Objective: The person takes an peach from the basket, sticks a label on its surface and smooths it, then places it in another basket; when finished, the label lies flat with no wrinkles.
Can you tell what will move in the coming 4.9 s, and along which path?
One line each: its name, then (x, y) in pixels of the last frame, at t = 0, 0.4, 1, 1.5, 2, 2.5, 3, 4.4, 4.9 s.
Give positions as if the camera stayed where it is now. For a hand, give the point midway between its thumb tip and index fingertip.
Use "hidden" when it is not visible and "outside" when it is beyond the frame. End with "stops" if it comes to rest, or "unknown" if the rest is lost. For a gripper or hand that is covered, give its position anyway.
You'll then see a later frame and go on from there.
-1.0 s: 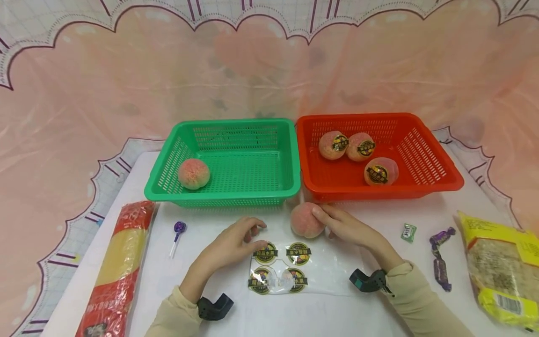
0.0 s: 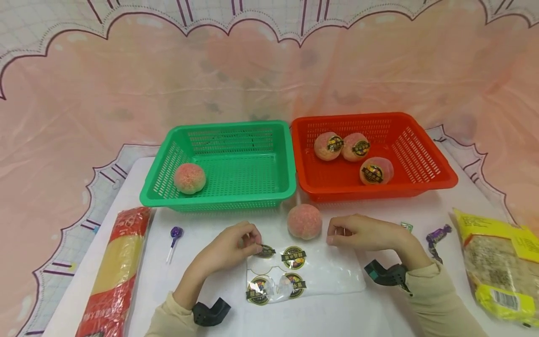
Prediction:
round black and gold label: (265, 251) (286, 243) (306, 226) stops
left hand: (256, 247) (276, 236) (300, 217) (299, 211) (298, 215) (297, 217) (298, 211) (308, 221) (303, 221)
right hand: (323, 243) (302, 242) (309, 229) (311, 228) (304, 213) (302, 211) (301, 211) (302, 223) (300, 220)

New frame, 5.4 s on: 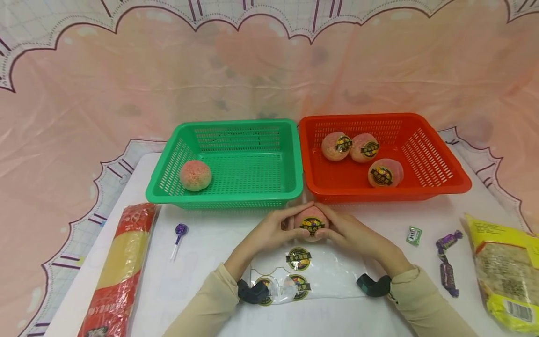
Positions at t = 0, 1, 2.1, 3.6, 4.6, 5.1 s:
pink peach: (311, 224) (309, 223) (329, 175) (358, 161) (355, 175) (353, 174)
round black and gold label: (312, 226) (318, 225) (332, 174) (365, 159) (362, 173) (360, 173)
left hand: (303, 218) (307, 218) (325, 166) (358, 154) (353, 161) (288, 192)
right hand: (308, 219) (384, 191) (431, 186) stops

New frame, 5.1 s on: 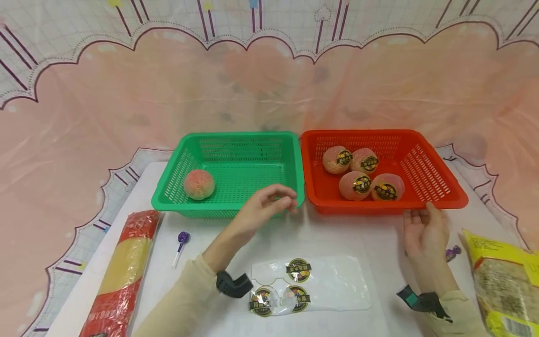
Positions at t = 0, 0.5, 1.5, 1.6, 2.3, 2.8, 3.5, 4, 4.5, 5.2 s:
pink peach: (199, 184) (199, 184) (199, 184) (199, 184) (199, 184) (199, 184) (199, 186) (205, 175) (230, 168) (286, 196)
left hand: (291, 201) (231, 214) (218, 209) stops
right hand: (428, 200) (412, 209) (298, 161) (279, 154) (213, 157) (196, 171) (193, 176) (200, 165) (227, 159) (289, 186)

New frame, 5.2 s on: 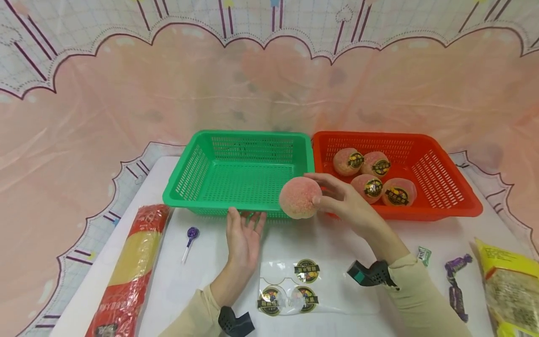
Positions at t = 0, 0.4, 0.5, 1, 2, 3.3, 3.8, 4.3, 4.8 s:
pink peach: (300, 198) (309, 230) (310, 235) (310, 235) (311, 233) (313, 231) (313, 232) (311, 234) (312, 237)
round black and gold label: (307, 271) (307, 271) (307, 271) (307, 271) (300, 267) (308, 239) (311, 239) (314, 246) (313, 250)
left hand: (230, 206) (230, 205) (230, 205) (238, 208) (296, 266) (300, 229) (301, 224) (301, 233) (308, 230)
right hand: (303, 188) (313, 218) (312, 223) (310, 226) (323, 233) (313, 238) (317, 238) (310, 230) (309, 233)

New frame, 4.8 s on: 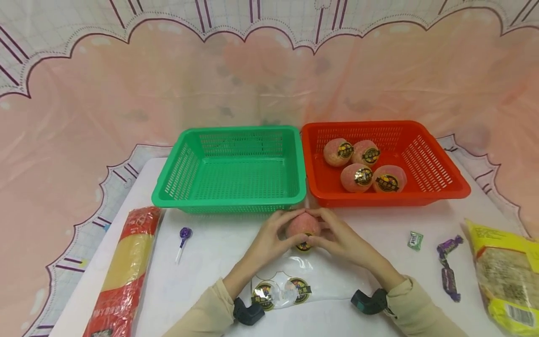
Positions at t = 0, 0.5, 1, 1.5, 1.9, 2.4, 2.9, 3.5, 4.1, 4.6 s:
pink peach: (303, 229) (304, 231) (302, 230) (301, 231) (297, 230) (318, 214) (334, 159) (336, 156) (340, 169) hidden
round black and gold label: (304, 242) (304, 242) (303, 241) (303, 242) (306, 238) (329, 223) (348, 159) (348, 159) (349, 168) hidden
left hand: (299, 223) (302, 230) (296, 229) (292, 227) (292, 227) (312, 207) (329, 152) (331, 152) (334, 165) unknown
right hand: (300, 226) (304, 229) (301, 231) (301, 230) (324, 214) (392, 194) stops

